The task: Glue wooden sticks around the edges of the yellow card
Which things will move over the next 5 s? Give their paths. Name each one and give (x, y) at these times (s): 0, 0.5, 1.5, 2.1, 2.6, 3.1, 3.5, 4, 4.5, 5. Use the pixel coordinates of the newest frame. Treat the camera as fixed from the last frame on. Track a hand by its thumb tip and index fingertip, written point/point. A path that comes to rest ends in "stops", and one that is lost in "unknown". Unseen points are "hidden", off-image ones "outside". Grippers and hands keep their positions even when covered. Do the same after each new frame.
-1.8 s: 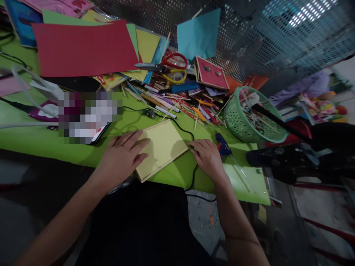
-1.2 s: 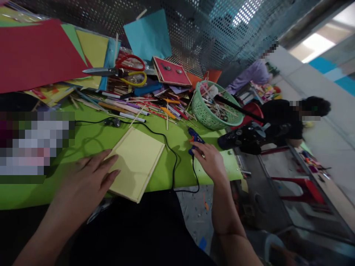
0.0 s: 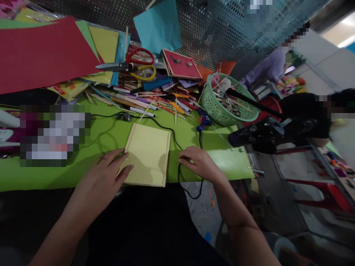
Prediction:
small dark shiny ornament: (126, 117) (126, 117) (126, 117) (130, 113) (130, 115) (156, 94) (168, 92) (166, 93) (167, 97) (167, 97)
left hand: (128, 167)/(130, 161) (128, 165)/(129, 154) (123, 124)/(127, 117) (125, 115)/(129, 115) (126, 117)/(131, 117) (155, 99)/(153, 88) (172, 99)/(167, 90) (167, 95)/(165, 94) (171, 103)/(167, 100) (171, 103)/(167, 100)
right hand: (180, 158)/(180, 160) (201, 125)/(196, 125) (182, 123)/(179, 122) (183, 121)/(180, 121) (179, 122)/(176, 123) (164, 100)/(162, 96) (171, 95)/(172, 96) (167, 97)/(169, 94) (166, 99)/(170, 97) (166, 99)/(171, 97)

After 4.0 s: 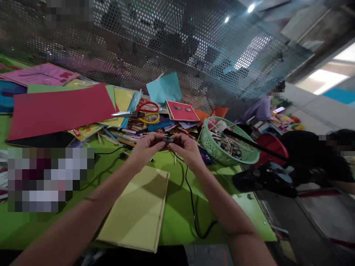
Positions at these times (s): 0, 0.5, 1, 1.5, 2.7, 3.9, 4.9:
left hand: (168, 143)/(166, 139) (171, 148)/(169, 144) (171, 148)/(168, 144) (170, 149)/(167, 146) (166, 150)/(169, 147) stops

